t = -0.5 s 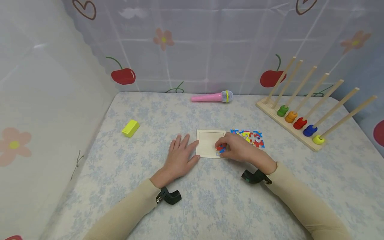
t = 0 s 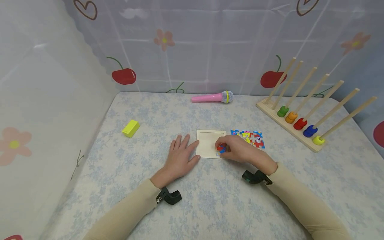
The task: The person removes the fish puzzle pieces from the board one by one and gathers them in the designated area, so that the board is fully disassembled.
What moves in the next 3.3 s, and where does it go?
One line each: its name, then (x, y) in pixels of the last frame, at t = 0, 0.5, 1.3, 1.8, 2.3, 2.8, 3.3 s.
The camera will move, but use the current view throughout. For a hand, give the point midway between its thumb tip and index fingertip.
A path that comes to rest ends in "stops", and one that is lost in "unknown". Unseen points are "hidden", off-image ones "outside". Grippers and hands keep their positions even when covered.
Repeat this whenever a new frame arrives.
red and blue puzzle piece: (221, 149) (221, 149) (258, 146) (262, 150) stops
right hand: (221, 153) (221, 153) (256, 149) (262, 151) stops

